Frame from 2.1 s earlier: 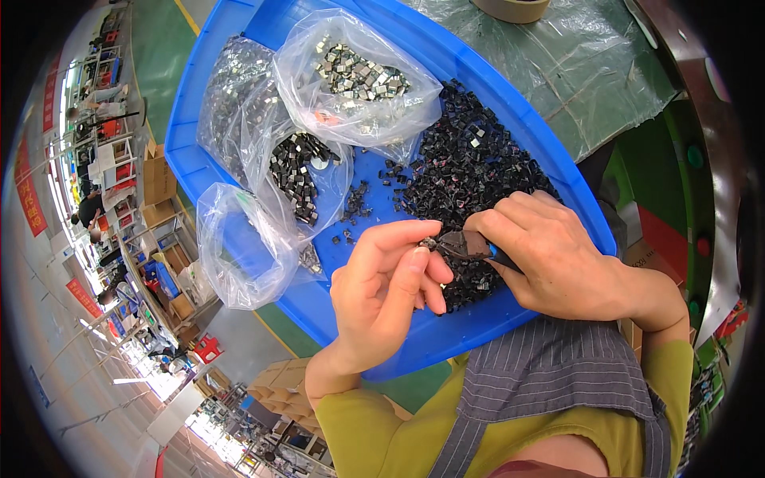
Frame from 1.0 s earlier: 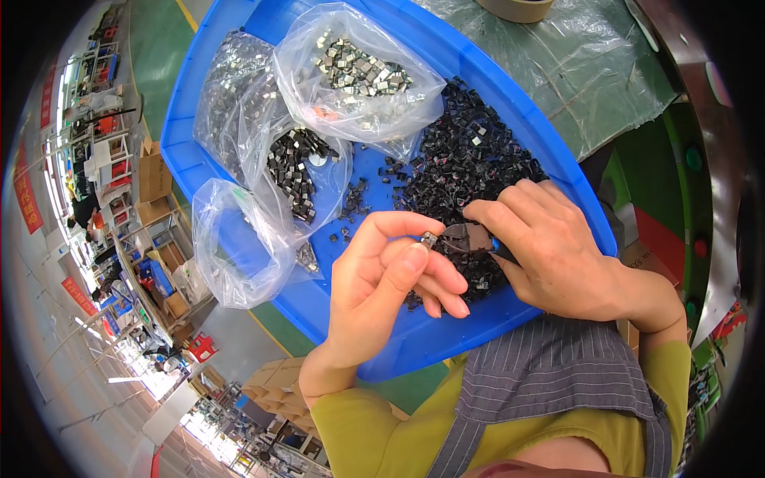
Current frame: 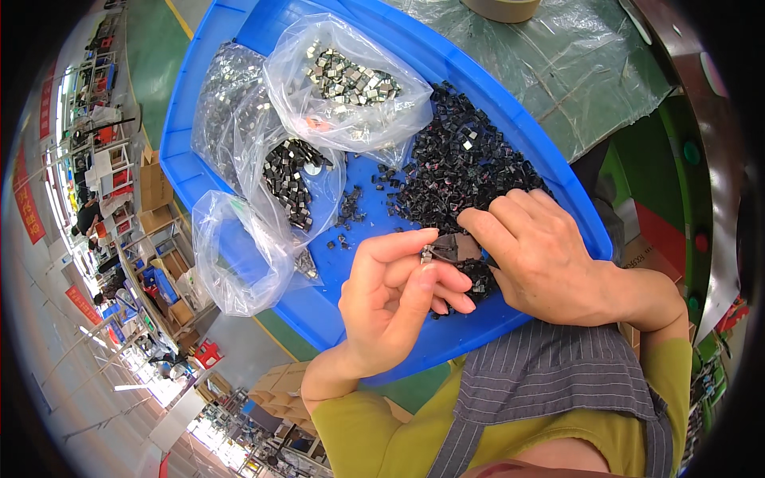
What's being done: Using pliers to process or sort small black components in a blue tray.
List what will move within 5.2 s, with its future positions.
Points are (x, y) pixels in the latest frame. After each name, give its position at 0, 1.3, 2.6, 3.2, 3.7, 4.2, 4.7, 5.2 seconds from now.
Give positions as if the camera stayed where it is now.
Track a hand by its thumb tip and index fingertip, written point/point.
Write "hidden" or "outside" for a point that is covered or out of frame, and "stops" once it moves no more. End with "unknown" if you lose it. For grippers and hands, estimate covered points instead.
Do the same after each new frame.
right hand: (491, 246)/(482, 228) (490, 244)/(478, 219) (489, 246)/(472, 213) (480, 282)/(475, 253) (488, 242)/(464, 207) (492, 242)/(473, 212) (484, 247)/(465, 217) (491, 239)/(472, 205)

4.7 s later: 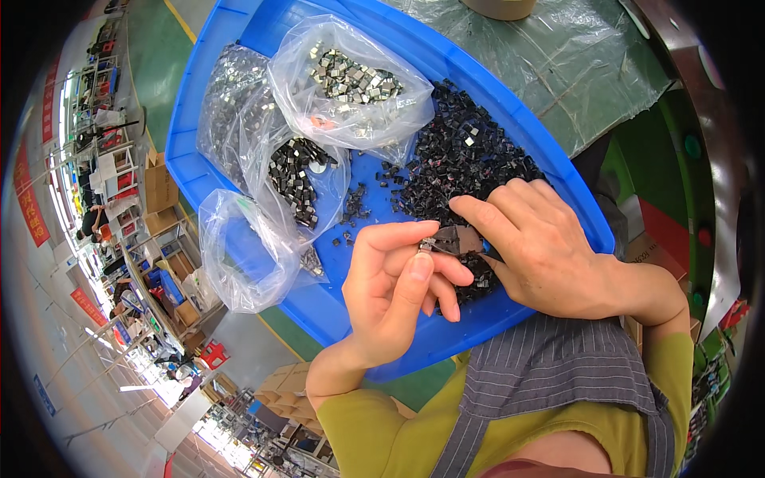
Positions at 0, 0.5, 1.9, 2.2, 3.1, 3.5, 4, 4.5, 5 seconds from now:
cutting pliers with black and blue handles: (467, 239) (468, 236) (469, 248) (468, 234) (468, 239) (482, 263) (478, 238) (479, 237) (470, 237)
left hand: (415, 260)/(423, 223) (422, 258)/(426, 218) (415, 252)/(430, 222) (432, 255)/(432, 214) (434, 254)/(435, 216) (427, 261)/(435, 228) (419, 261)/(417, 231) (414, 255)/(411, 227) (418, 250)/(419, 222)
right hand: (487, 242)/(467, 212) (493, 234)/(474, 200) (474, 278)/(469, 244) (491, 233)/(470, 196) (495, 246)/(471, 207) (482, 289)/(457, 254) (479, 263)/(461, 222) (485, 258)/(468, 219) (496, 237)/(479, 216)

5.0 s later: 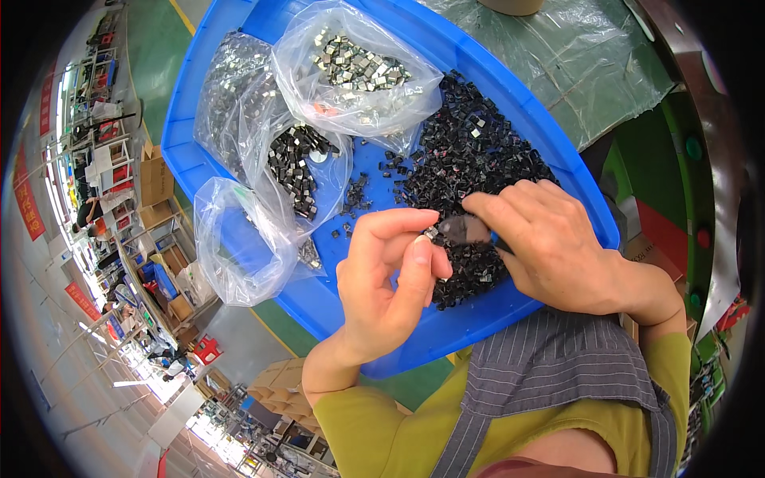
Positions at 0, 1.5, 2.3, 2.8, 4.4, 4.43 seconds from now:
right hand: (500, 230)/(484, 208) (504, 230)/(474, 185) (495, 227)/(480, 190) (493, 238)/(474, 200) stops

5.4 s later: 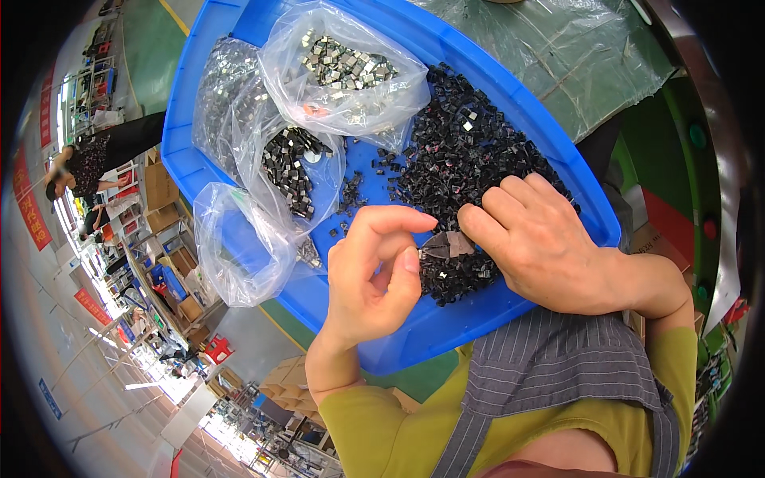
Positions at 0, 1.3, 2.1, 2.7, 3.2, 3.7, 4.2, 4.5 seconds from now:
cutting pliers with black and blue handles: (459, 244) (482, 254) (487, 249) (489, 237) (491, 239) (489, 225) (475, 235) (482, 226)
small black and silver component: (421, 253) (434, 249) (447, 245) (451, 240) (444, 233) (442, 229) hidden hidden
left hand: (409, 248)/(418, 214) (417, 251)/(418, 202) (430, 245)/(434, 201) (441, 240)/(436, 226) (439, 241)/(430, 232) (440, 238)/(428, 229) (286, 121)/(280, 99) (308, 87)/(306, 72)
right hand: (488, 237)/(488, 231) (480, 286)/(475, 266) (474, 287)/(473, 263) (476, 279)/(479, 259) (478, 278)/(467, 246) (491, 253)/(477, 202) (492, 259)/(472, 215) (495, 250)/(481, 209)

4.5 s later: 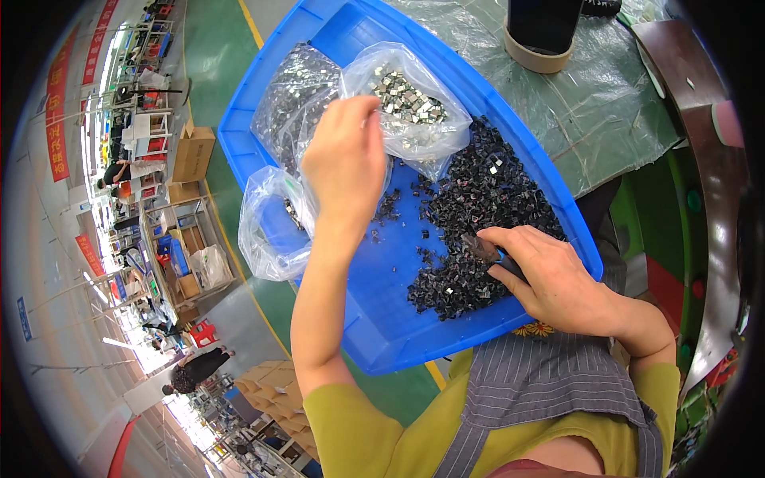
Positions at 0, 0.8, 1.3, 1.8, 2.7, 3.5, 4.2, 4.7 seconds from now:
cutting pliers with black and blue handles: (488, 251) (490, 254) (501, 251) (515, 248) (501, 249) (506, 247) stops
left hand: (373, 114)/(374, 102) (379, 132)/(376, 144) (271, 216)/(267, 212) (362, 188)/(359, 184) (460, 240)/(449, 207) (469, 251)/(469, 210) unknown

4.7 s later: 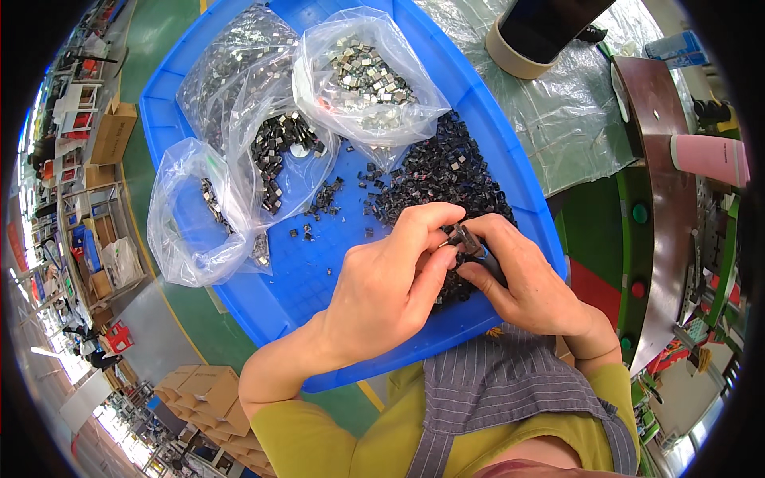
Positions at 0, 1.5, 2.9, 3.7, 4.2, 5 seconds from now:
cutting pliers with black and blue handles: (475, 249) (464, 269) (465, 265) (462, 264) (469, 269) (465, 273)
small black and silver component: (449, 238) (436, 250) (435, 247) (448, 257) (440, 249) (435, 254)
left hand: (440, 248)/(450, 203) (429, 254)/(425, 232) (424, 254)/(436, 234) (433, 264)/(451, 226) (428, 257)/(441, 213) (430, 255)/(446, 214)
right hand: (463, 272)/(465, 234) (461, 300)/(462, 277) (458, 296)/(462, 272) (457, 290)/(463, 271) (466, 300)/(463, 282) (464, 309)/(460, 285)

